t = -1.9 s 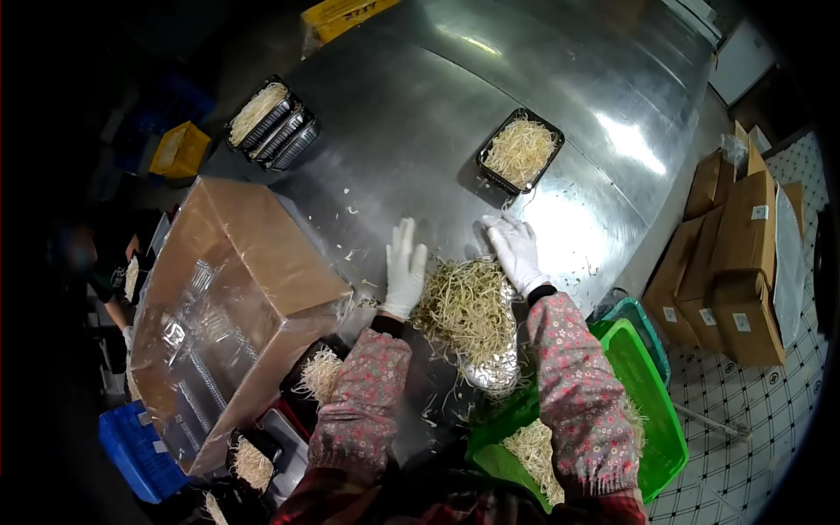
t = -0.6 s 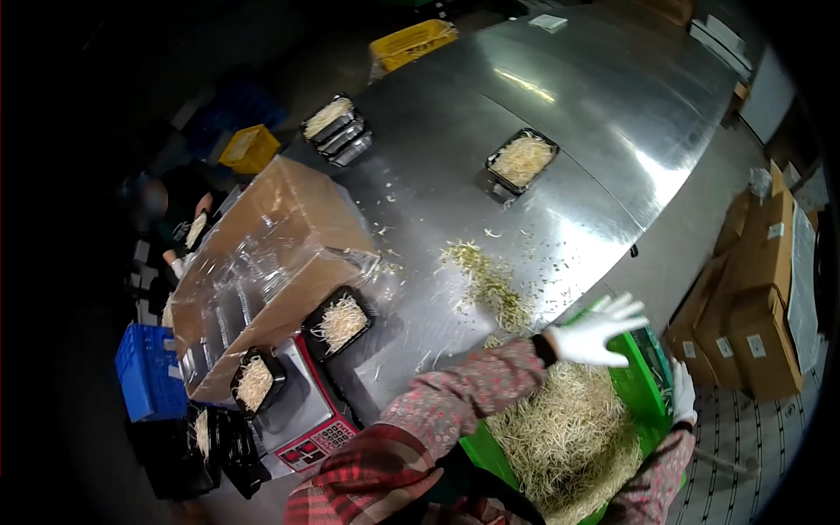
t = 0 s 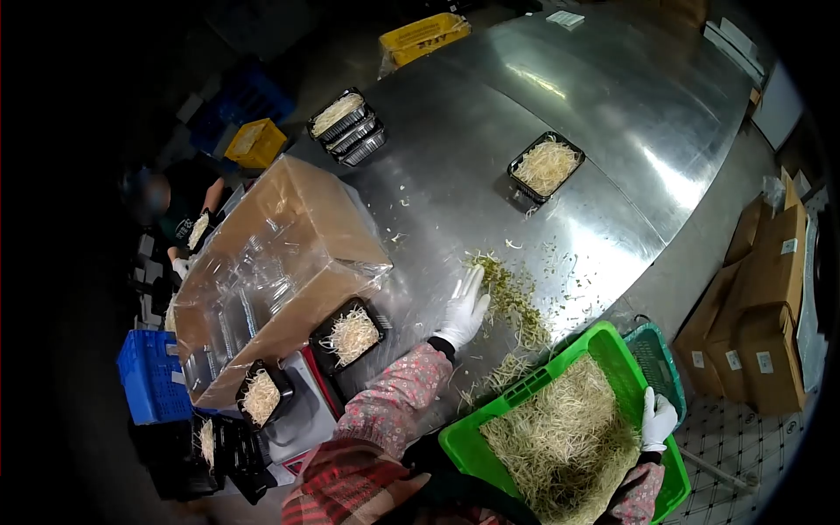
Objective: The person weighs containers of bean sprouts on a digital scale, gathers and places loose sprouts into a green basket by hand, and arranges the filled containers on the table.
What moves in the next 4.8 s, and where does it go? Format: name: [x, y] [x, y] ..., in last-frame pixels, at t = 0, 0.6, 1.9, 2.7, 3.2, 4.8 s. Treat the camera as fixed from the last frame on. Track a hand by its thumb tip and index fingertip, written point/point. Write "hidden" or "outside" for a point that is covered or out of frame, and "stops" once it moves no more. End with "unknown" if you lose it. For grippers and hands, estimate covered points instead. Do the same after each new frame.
large green plastic basket: [564, 436] [571, 432] [586, 423] [580, 428] [576, 439] [590, 450]
greenish bean sprout scraps: [509, 297] [527, 326] [516, 335] [518, 347] [523, 332] hidden
left hand: [487, 297]/[480, 270] [523, 324]/[530, 290] [520, 181]/[504, 158] [550, 335]/[564, 332] [461, 412]/[457, 355] [553, 281]/[563, 272]

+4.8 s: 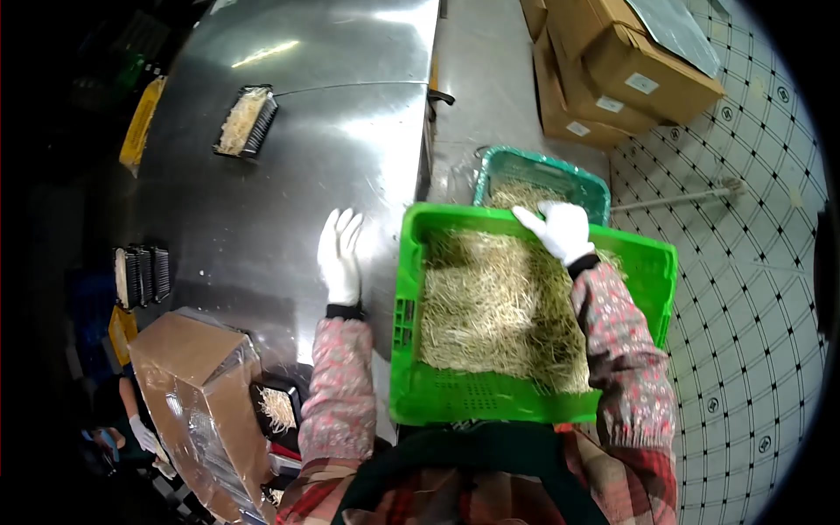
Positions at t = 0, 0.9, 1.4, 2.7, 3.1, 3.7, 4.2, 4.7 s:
bunch of pale bean sprouts: hidden [564, 338] [564, 338] [565, 350] [565, 341] [440, 327] [292, 294] [299, 289]
left hand: [330, 230]/[337, 211] [553, 286]/[529, 265] [566, 312]/[551, 289] [559, 345]/[527, 342] [565, 332]/[562, 335] [370, 424]/[394, 364] [265, 353]/[262, 336] [491, 397]/[476, 344]
right hand: [517, 213]/[545, 223] [597, 284]/[604, 266] [580, 315]/[593, 288] [598, 345]/[596, 338] [598, 327]/[590, 323] [458, 344]/[440, 316] [300, 314]/[288, 284] [623, 329]/[638, 289]

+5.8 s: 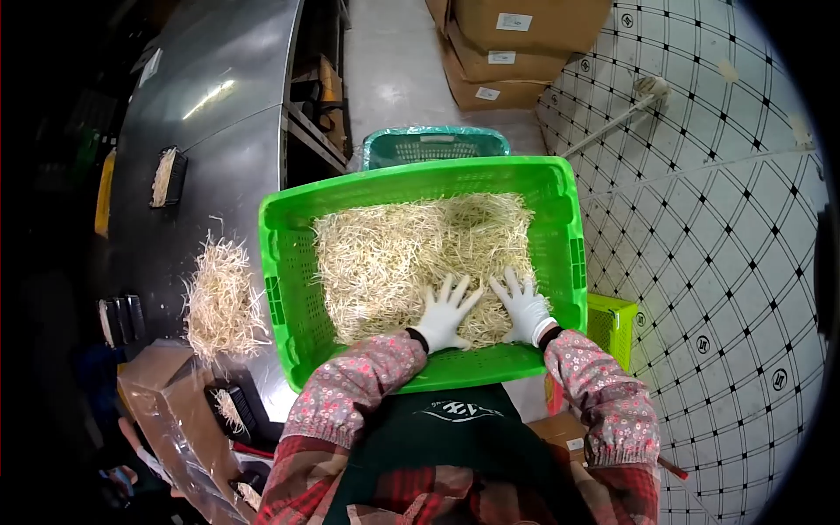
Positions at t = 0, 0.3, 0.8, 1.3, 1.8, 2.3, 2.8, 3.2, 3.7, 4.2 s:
handful of pale bean sprouts: hidden [502, 313] [307, 308] [178, 322] hidden hidden hidden hidden hidden hidden
handful of pale bean sprouts: hidden hidden hidden hidden hidden hidden [493, 296] [497, 295] [347, 271] hidden
left hand: [466, 345]/[480, 290] [493, 329]/[498, 285] [315, 321]/[287, 277] [189, 348]/[156, 323] [381, 338]/[381, 290] [447, 302]/[446, 255] [442, 290]/[444, 259] [442, 283]/[436, 248] [316, 341]/[309, 322] [263, 351]/[255, 335]
right hand: [508, 335]/[496, 280] [508, 317]/[504, 287] [329, 311]/[298, 280] [195, 324]/[166, 292] [466, 290]/[463, 245] [501, 301]/[499, 254] [505, 309]/[502, 272] [502, 296]/[498, 263] [334, 268]/[327, 248] [206, 287]/[209, 245]

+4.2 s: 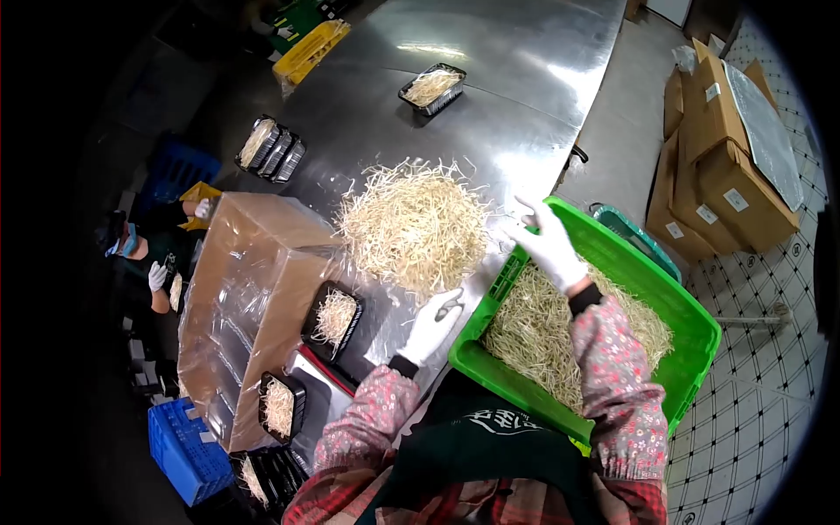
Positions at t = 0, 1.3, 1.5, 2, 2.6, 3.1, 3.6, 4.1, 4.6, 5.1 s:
handful of pale bean sprouts: hidden hidden hidden hidden hidden [537, 332] [541, 342] [553, 316] [403, 253] hidden
left hand: [458, 311]/[459, 291] [566, 358]/[555, 361] [564, 357]/[559, 360] [553, 274]/[550, 252] [541, 312]/[533, 290] [516, 328]/[489, 320] [516, 324]/[492, 331] [547, 316]/[561, 313] [358, 260]/[360, 262] [547, 317]/[543, 280]
right hand: [504, 229]/[517, 195] [589, 349]/[611, 333] [584, 346]/[608, 335] [559, 274]/[563, 261] [574, 291]/[580, 277] [586, 298]/[590, 290] [573, 313]/[580, 299] [563, 326]/[563, 319] [428, 249]/[428, 208] [654, 349]/[667, 334]

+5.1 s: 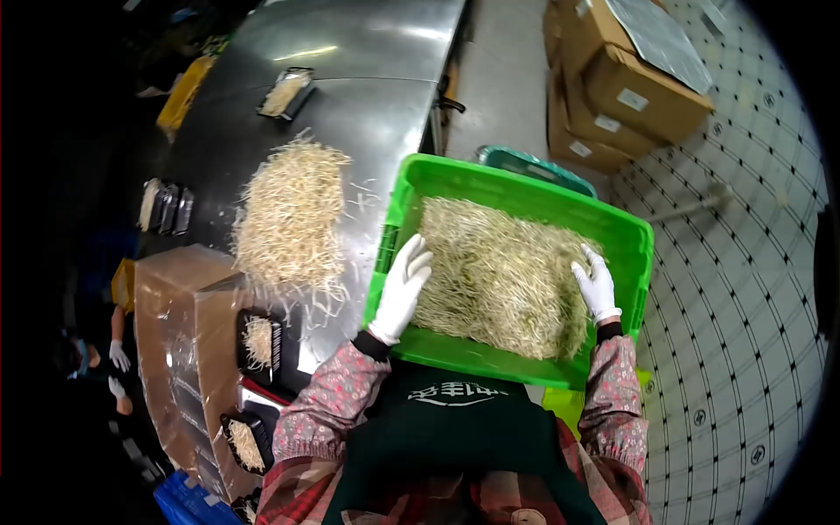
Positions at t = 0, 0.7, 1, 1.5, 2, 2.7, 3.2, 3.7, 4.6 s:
bunch of pale bean sprouts: hidden [503, 303] [503, 303] [500, 296] [501, 299] [502, 300] [514, 288] [507, 273] [307, 327]
left hand: [428, 270]/[415, 236] [498, 329]/[489, 312] [479, 305]/[473, 315] [474, 298]/[474, 313] [472, 298]/[480, 310] [463, 286]/[473, 292] [492, 282]/[482, 287] [497, 268]/[507, 265] [311, 372]/[317, 360]
right hand: [573, 266]/[583, 247] [511, 299]/[529, 266] [504, 290]/[523, 277] [504, 303]/[517, 279] [508, 316]/[514, 279] [517, 321]/[506, 286] [510, 256]/[521, 236] [513, 263]/[520, 252] [288, 273]/[286, 263]

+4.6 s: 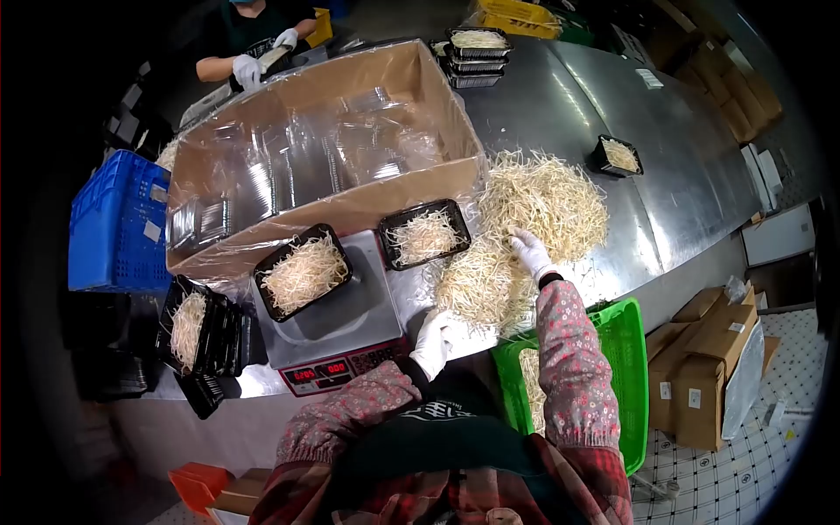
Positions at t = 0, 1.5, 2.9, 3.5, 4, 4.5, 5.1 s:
bunch of pale bean sprouts: [480, 283] [521, 269] [525, 271] [548, 270] [517, 271] [493, 280] [494, 282]
left hand: [445, 311]/[448, 306] [472, 287]/[471, 284] [498, 294]/[530, 245] [499, 285]/[521, 262] [482, 314]/[489, 276] [500, 355]/[506, 334] [297, 298]/[293, 273]
right hand: [508, 238]/[509, 228] [560, 248]/[567, 242] [533, 304]/[540, 240] [581, 265]/[583, 242] [518, 272]/[537, 225] [501, 285]/[517, 237] [512, 277]/[526, 249]

